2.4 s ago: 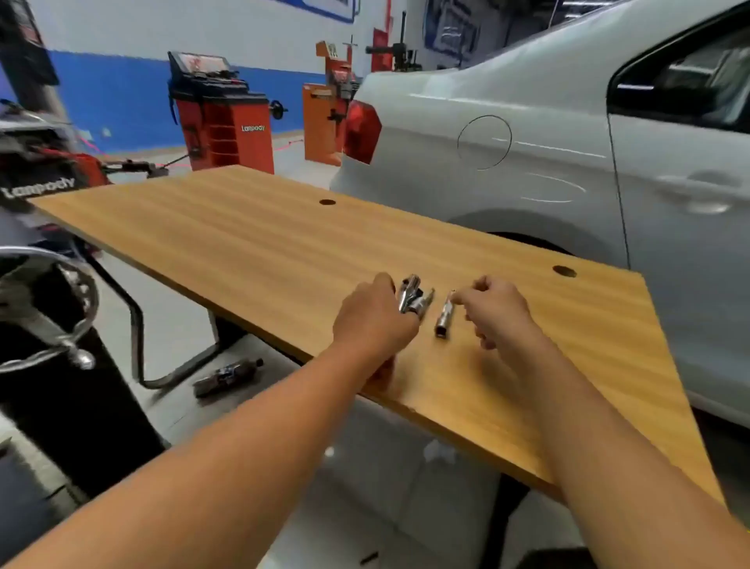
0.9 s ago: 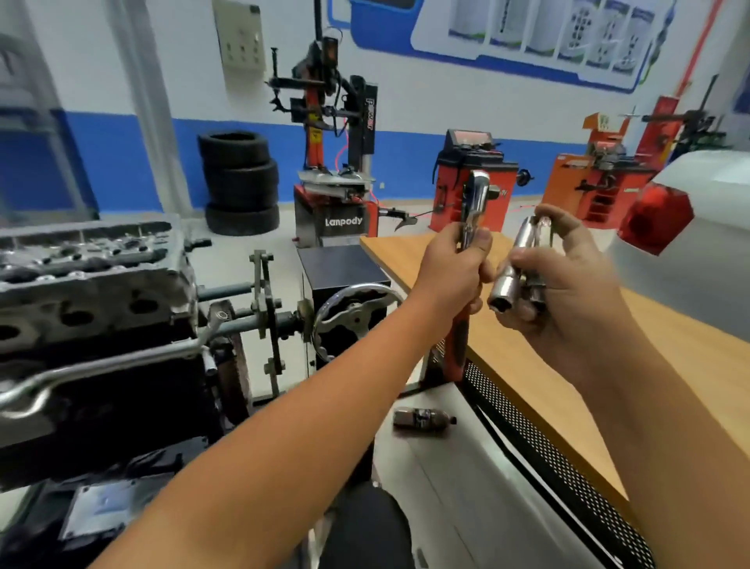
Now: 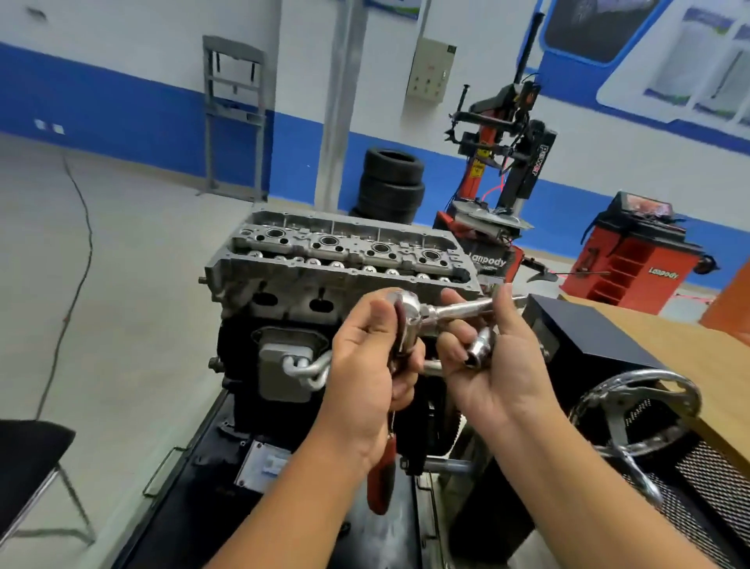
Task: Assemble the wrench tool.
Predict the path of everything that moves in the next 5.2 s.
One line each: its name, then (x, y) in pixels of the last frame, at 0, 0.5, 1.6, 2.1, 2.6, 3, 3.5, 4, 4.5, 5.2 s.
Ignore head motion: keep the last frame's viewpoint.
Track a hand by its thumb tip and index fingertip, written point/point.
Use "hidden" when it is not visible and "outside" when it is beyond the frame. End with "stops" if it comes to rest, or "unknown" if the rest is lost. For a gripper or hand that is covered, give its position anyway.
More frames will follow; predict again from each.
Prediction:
ratchet wrench with red handle: (390, 405) (402, 376) (429, 426) (441, 376) (471, 408) (469, 406) (447, 428) (456, 457) (457, 435) (605, 281)
chrome extension bar: (471, 309) (464, 307) (490, 348) (480, 359) (508, 348) (502, 352) (485, 363) (489, 368) (470, 345) (546, 267)
chrome bit socket: (483, 343) (468, 334) (498, 355) (487, 351) (513, 362) (529, 361) (546, 361) (565, 351) (538, 315) (513, 272)
left hand: (385, 295)/(417, 308) (386, 286)/(414, 295) (411, 324)/(447, 331) (425, 352)/(452, 357) (476, 344)/(485, 337) (478, 340)/(492, 342) (464, 361)/(449, 368) (459, 366)/(445, 383) (449, 350)/(444, 366) (579, 207)/(573, 246)
right hand: (501, 280)/(440, 295) (473, 276)/(470, 299) (477, 335)/(478, 346) (462, 346)/(478, 358) (501, 328)/(509, 346) (485, 332)/(495, 347) (582, 315)/(579, 349) (573, 307)/(574, 355) (516, 303)/(484, 316) (593, 279)/(607, 337)

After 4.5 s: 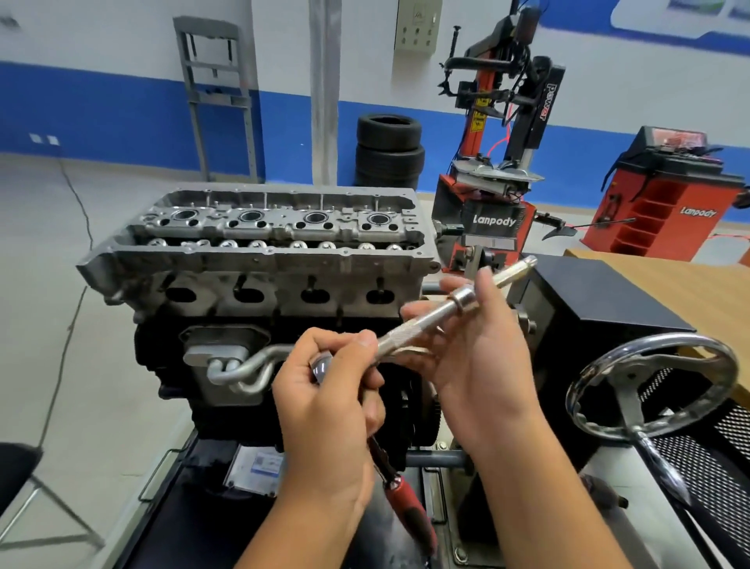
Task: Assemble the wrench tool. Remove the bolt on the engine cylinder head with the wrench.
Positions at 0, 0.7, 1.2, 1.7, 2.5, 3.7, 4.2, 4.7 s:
ratchet wrench with red handle: (379, 458) (551, 219) (506, 35) (572, 90) (469, 37) (483, 37) (480, 28) (452, 21)
chrome extension bar: (412, 328) (476, 203) (428, 103) (441, 113) (434, 122) (436, 122) (449, 107) (425, 104)
chrome bit socket: (497, 282) (456, 223) (427, 182) (431, 179) (417, 192) (415, 186) hidden hidden
left hand: (371, 341)/(363, 364) (491, 94)/(500, 169) outside/(439, 85) outside/(446, 75) (460, 5)/(450, 83) outside/(462, 72) (437, 6)/(460, 112) (397, 42)/(434, 130)
right hand: (465, 269)/(429, 289) (524, 218)/(571, 308) (472, 59)/(530, 62) (448, 68)/(496, 91) (458, 89)/(500, 89) (456, 51)/(501, 56) (447, 45)/(510, 73) (406, 25)/(486, 35)

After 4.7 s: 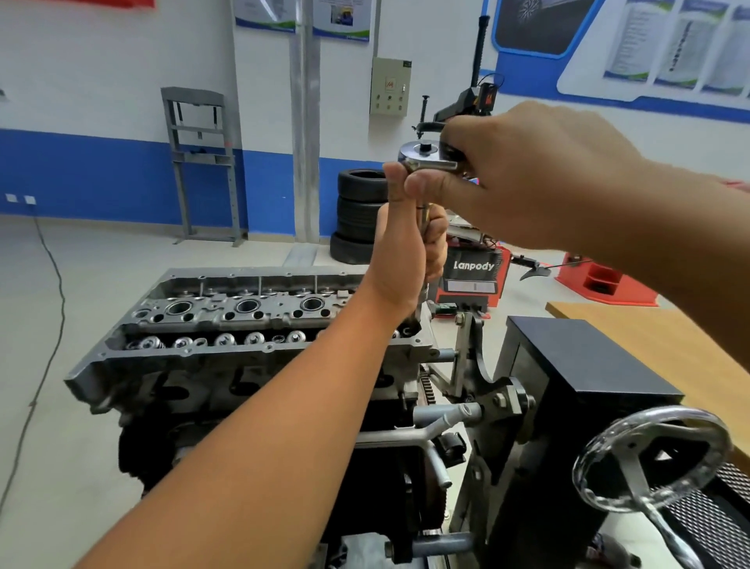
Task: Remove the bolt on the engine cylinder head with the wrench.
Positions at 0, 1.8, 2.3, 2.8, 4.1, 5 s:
ratchet wrench with red handle: (443, 158) (559, 183) (571, 198) (560, 165) (475, 152) (448, 154)
chrome extension bar: (422, 223) (417, 195) (433, 217) (443, 215) hidden (437, 205)
left hand: (393, 170)/(430, 240) (415, 172)/(447, 231) (423, 158)/(443, 234) (449, 128)/(453, 175) (442, 146)/(457, 207) (429, 160)/(465, 184)
right hand: (406, 172)/(473, 168) (458, 115)/(427, 138) outside/(702, 182) (686, 161)/(692, 150) (482, 131)/(504, 130) (454, 136)/(434, 139)

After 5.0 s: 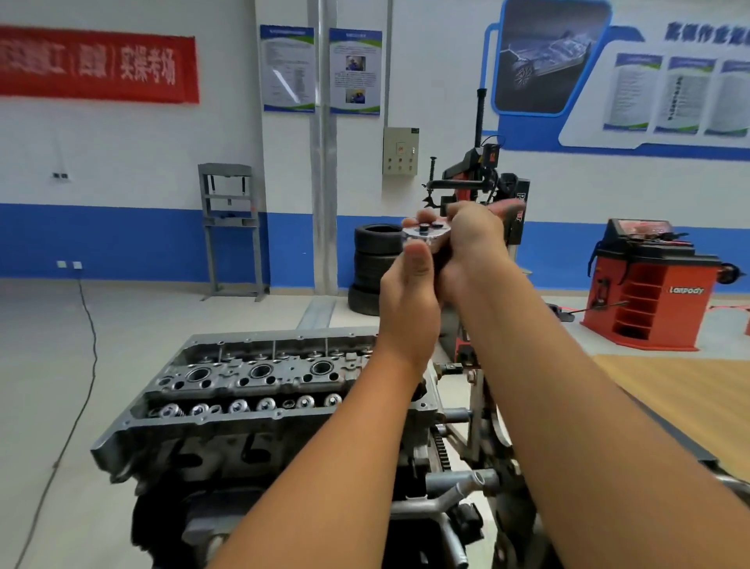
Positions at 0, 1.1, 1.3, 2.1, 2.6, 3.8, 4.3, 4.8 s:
ratchet wrench with red handle: (438, 231) (547, 254) (551, 271) (564, 282) (552, 293) (548, 247) (499, 316) (560, 273)
chrome extension bar: (431, 276) (413, 284) (421, 291) (433, 291) hidden (433, 295) (429, 298) (426, 300)
left hand: (418, 241)/(457, 255) (417, 286)/(442, 296) (425, 299)/(445, 314) (424, 332)/(443, 326) (445, 335)/(451, 334) (434, 343)/(445, 331) (424, 342)/(442, 342) (426, 338)/(441, 335)
right hand: (444, 213)/(426, 218) (448, 239)/(419, 244) (438, 236)/(436, 231) (444, 231)/(431, 225) (445, 238)/(458, 227) (461, 233)/(446, 243) unknown

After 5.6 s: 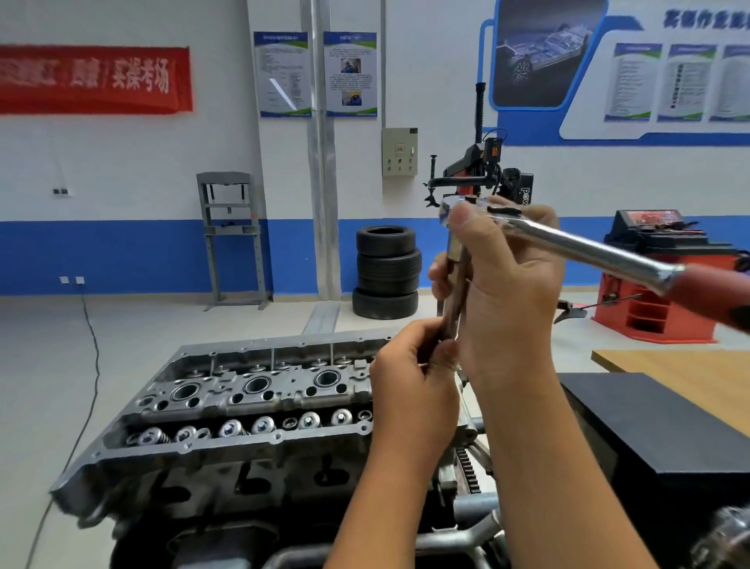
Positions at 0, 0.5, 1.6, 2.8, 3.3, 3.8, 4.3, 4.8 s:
ratchet wrench with red handle: (621, 263) (623, 234) (610, 292) (458, 203) (468, 202) (610, 227) (461, 186) (485, 200)
chrome extension bar: (455, 291) (457, 289) (450, 268) hidden hidden (459, 243) (445, 262) (464, 262)
chrome bit socket: hidden (446, 347) hidden hidden (448, 374) hidden hidden hidden
left hand: (449, 341)/(469, 329) (454, 350)/(460, 337) (514, 203)/(503, 212) (451, 240)/(469, 274) (470, 243)/(473, 282) (476, 243)/(491, 265) (445, 251)/(472, 274) (464, 264)/(471, 301)
right hand: (460, 203)/(479, 225) (489, 205)/(461, 220) (389, 284)/(399, 281) (397, 206)/(457, 224) unknown

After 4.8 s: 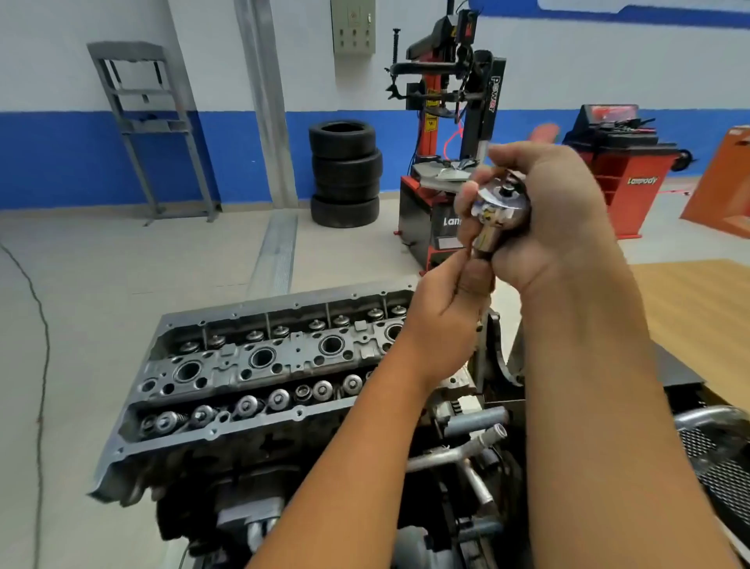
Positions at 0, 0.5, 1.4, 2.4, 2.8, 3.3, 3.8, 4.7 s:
ratchet wrench with red handle: (512, 182) (476, 168) (523, 156) (488, 158) (529, 158) (485, 155) (477, 151) (484, 156)
chrome extension bar: (483, 249) (466, 272) (466, 274) (461, 279) (461, 279) (458, 281) (456, 284) (468, 279)
left hand: (484, 253)/(488, 289) (467, 276)/(483, 296) (465, 294)/(477, 313) (471, 285)/(468, 317) (466, 285)/(469, 320) (466, 281)/(462, 322) (472, 286)/(471, 323) (472, 283)/(466, 324)
right hand: (483, 156)/(487, 162) (421, 163)/(443, 170) (453, 137)/(462, 168) (436, 153)/(458, 173) (458, 137)/(464, 172) (430, 142)/(444, 175) (421, 147)/(436, 178) (441, 160)/(462, 184)

